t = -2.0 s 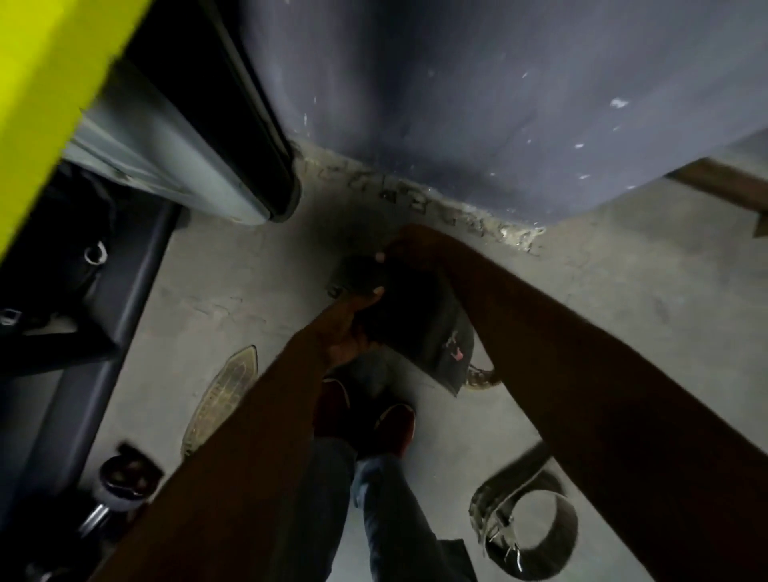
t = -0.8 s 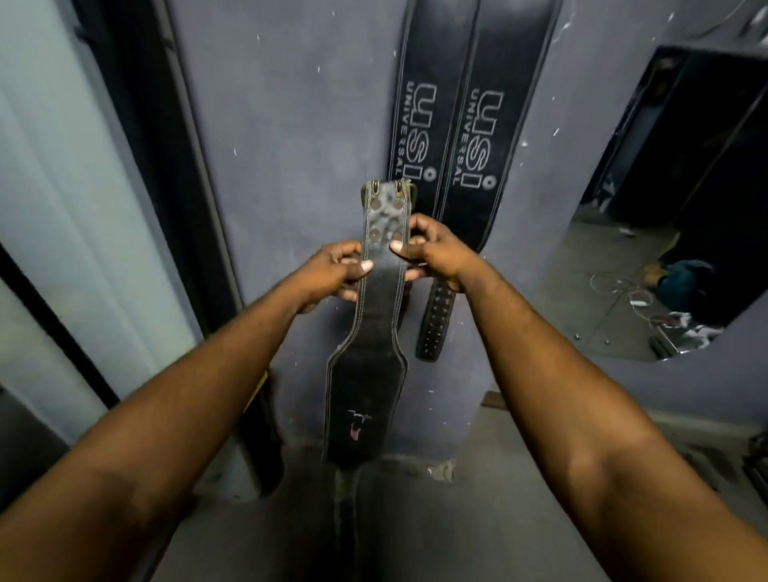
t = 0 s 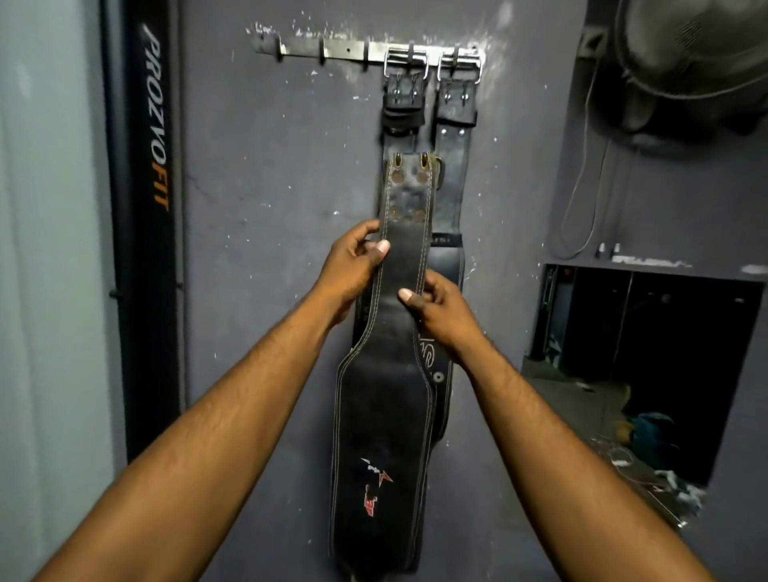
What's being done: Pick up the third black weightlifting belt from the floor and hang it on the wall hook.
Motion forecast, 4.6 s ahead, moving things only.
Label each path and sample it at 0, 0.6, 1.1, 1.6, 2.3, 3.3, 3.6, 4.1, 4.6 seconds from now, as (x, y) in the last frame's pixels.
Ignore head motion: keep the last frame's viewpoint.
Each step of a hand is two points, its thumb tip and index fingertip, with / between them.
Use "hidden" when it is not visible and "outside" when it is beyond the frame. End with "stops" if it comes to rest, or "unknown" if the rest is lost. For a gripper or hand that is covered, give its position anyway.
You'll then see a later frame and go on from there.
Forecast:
black leather weightlifting belt with red logo: (382, 432) (395, 413) (405, 375) (431, 372) (412, 421) (386, 395) (386, 402) (397, 449) (390, 499)
left hand: (384, 248)/(389, 231) (385, 329)/(392, 310) (396, 333)/(386, 303) (402, 401)/(405, 387) (400, 214)/(399, 204) (373, 209)/(372, 197) (369, 218)/(367, 207) (401, 275)/(403, 266) (391, 205)/(390, 213)
right hand: (402, 293)/(398, 277) (421, 243)/(425, 231) (446, 192)/(449, 172) (468, 177)/(470, 157) (419, 247)/(433, 235) (400, 410)/(404, 392) (398, 444)/(398, 420) (433, 241)/(426, 247) (407, 255)/(418, 240)

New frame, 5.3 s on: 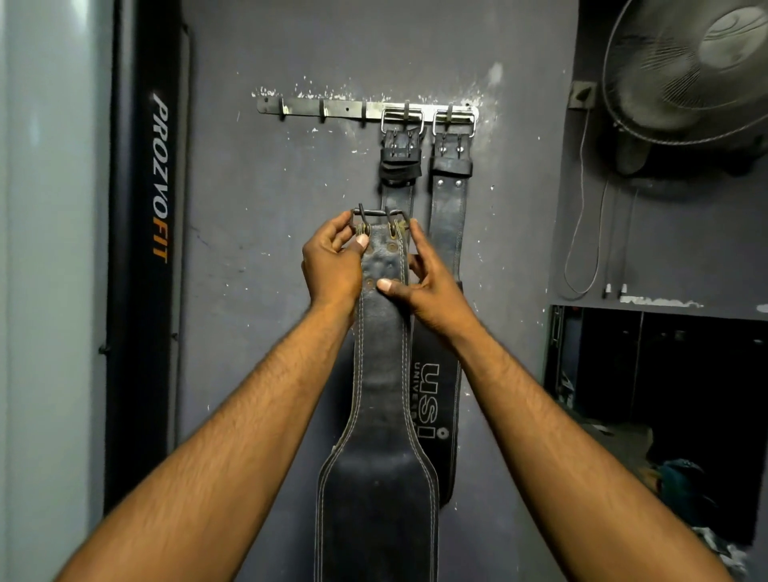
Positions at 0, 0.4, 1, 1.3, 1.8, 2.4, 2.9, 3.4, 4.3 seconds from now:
black leather weightlifting belt with red logo: (378, 528) (345, 411) (344, 330) (348, 344) stops
left hand: (362, 243)/(348, 216) (336, 173)/(331, 157) (348, 116)/(347, 113) (352, 136)/(351, 130) (352, 257)/(355, 252) (337, 307)/(332, 295) (338, 355)/(335, 348) (330, 411)/(328, 400) (326, 440)/(320, 434)
right hand: (370, 288)/(407, 220) (350, 212)/(378, 155) (351, 150)/(367, 114) (352, 170)/(368, 132) (349, 277)/(359, 263) (352, 324)/(369, 307) (354, 351)/(368, 340) (351, 397)/(365, 387) (340, 454)/(355, 453)

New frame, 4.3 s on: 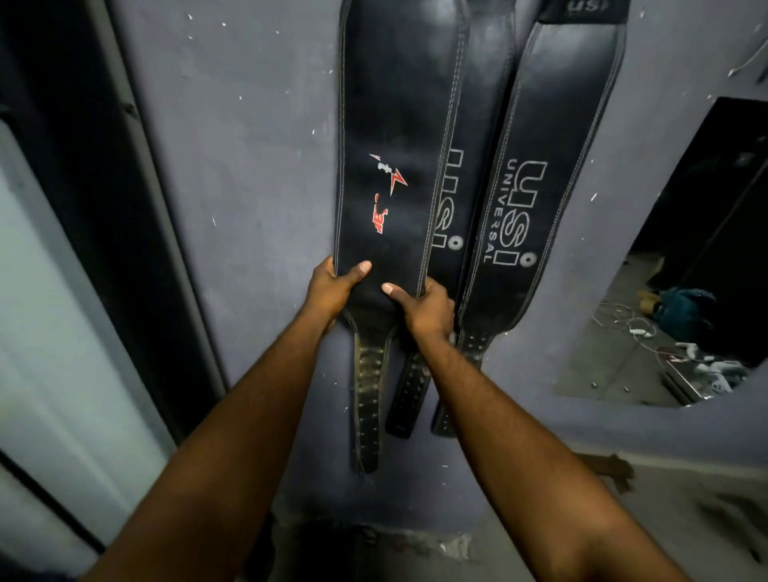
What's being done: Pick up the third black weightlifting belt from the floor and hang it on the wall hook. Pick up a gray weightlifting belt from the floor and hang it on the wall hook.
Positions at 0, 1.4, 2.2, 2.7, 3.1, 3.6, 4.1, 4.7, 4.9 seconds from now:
black leather weightlifting belt with red logo: (394, 138) hidden hidden hidden hidden hidden (399, 170) stops
left hand: (368, 266)/(359, 259) outside outside outside outside outside outside unknown
right hand: (385, 283)/(403, 282) outside outside outside outside outside outside unknown

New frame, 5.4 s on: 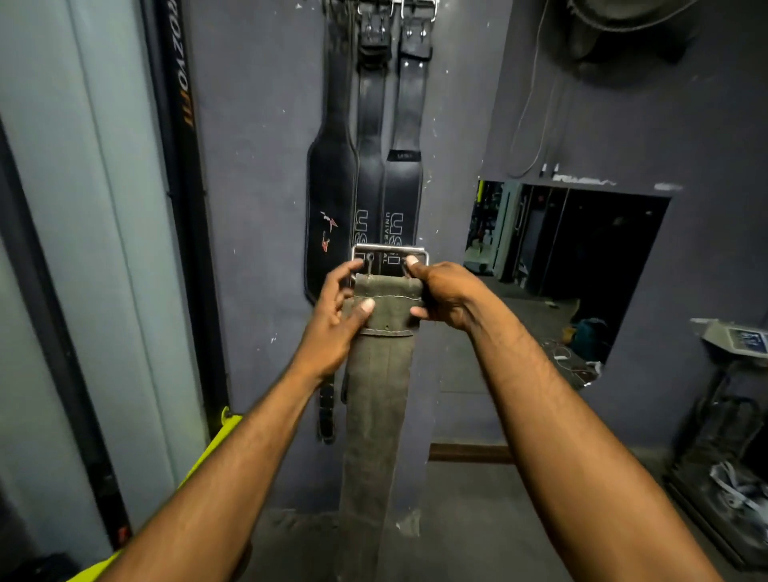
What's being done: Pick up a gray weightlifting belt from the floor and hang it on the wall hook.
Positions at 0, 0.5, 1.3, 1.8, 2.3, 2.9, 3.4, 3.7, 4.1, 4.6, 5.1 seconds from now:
gray suede weightlifting belt: (374, 426) (371, 374) (390, 350) (387, 334) (380, 323) (387, 321) (387, 316) (385, 310) (385, 324) (386, 361) (392, 355)
left hand: (372, 300)/(358, 259) (362, 248)/(349, 204) (378, 190)/(367, 146) (383, 152)/(374, 100) (382, 140)/(376, 86) (387, 202)/(393, 191) (380, 291)/(385, 279) (377, 309)/(382, 293) (375, 347)/(378, 335) (351, 195)/(363, 194) (367, 209)/(369, 194)
right hand: (407, 259)/(403, 278) (382, 239)/(392, 229) (385, 288)/(388, 279) (384, 317)/(384, 306) (407, 222)/(400, 230) (411, 141)/(418, 126) (412, 135)/(420, 119) (420, 117)/(431, 96) (417, 148)/(426, 130) (390, 221)/(385, 202) (410, 228)/(412, 186)

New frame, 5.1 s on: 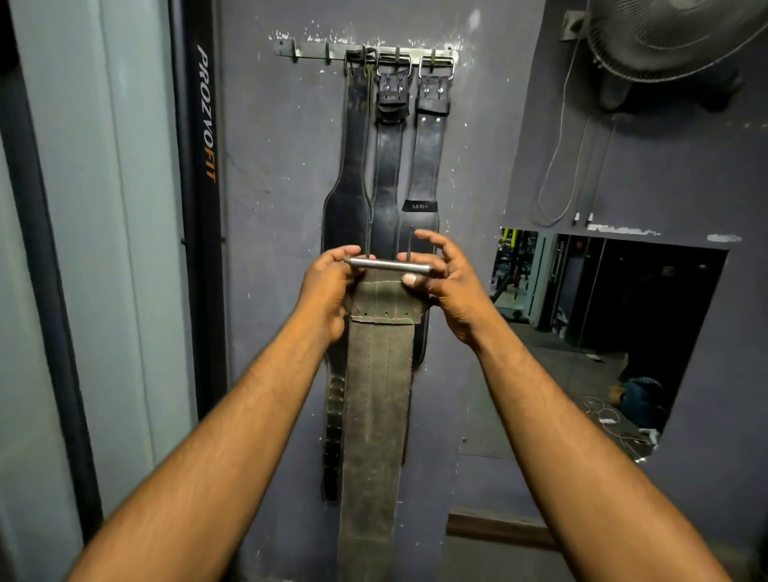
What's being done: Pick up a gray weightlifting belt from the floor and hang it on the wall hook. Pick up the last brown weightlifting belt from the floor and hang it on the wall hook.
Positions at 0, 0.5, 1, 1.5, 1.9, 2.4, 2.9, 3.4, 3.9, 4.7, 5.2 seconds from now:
gray suede weightlifting belt: (376, 438) (359, 418) (356, 325) (328, 234) (324, 213) (337, 224) (332, 240) (338, 260) (309, 453) stops
left hand: (361, 266)/(364, 249) (352, 241)/(341, 229) (322, 170)/(311, 153) (321, 103)/(310, 70) (326, 65)/(320, 51) (321, 91)/(307, 75) (323, 179)/(323, 180) (319, 256)/(308, 255) (319, 372)/(320, 369) outside outside
right hand: (408, 286)/(412, 241) (394, 257)/(421, 218) (355, 177)/(368, 144) (336, 95)/(350, 67) (334, 58)/(346, 42) (347, 92)/(346, 65) (329, 172)/(340, 171) (326, 253)/(339, 252) (346, 367)/(346, 371) outside outside

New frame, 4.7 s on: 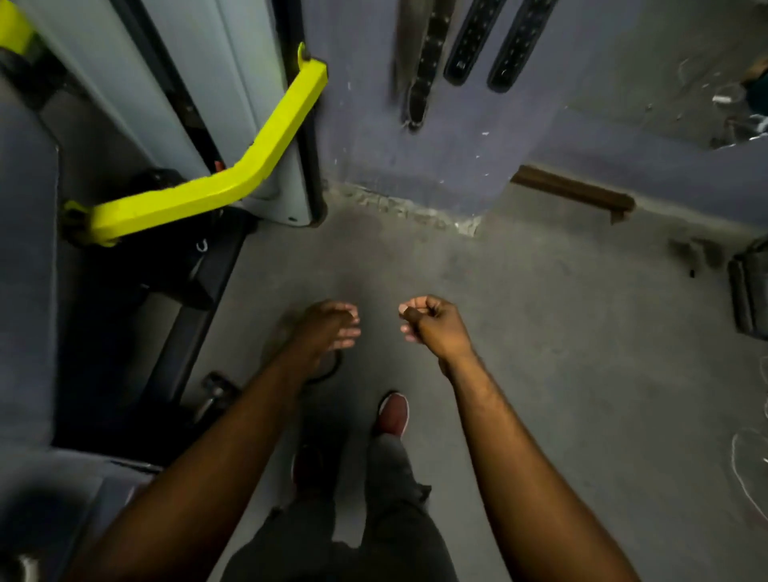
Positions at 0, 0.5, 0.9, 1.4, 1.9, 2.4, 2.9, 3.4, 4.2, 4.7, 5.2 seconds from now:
brown leather weightlifting belt: (306, 354) (306, 354) (299, 352) (304, 355) (340, 340) (437, 327) (482, 277) (538, 144) outside outside outside
left hand: (353, 314)/(357, 309) (304, 397)/(305, 398) (293, 366)/(280, 361) (308, 356)/(304, 351) (336, 307)/(334, 299) (424, 305)/(432, 288) (503, 159)/(503, 182) outside unknown
right hand: (402, 310)/(405, 313) (332, 385)/(337, 381) (332, 381)/(330, 371) (321, 353)/(320, 338) (355, 330)/(356, 317) (445, 295)/(435, 296) (525, 184)/(526, 164) outside unknown

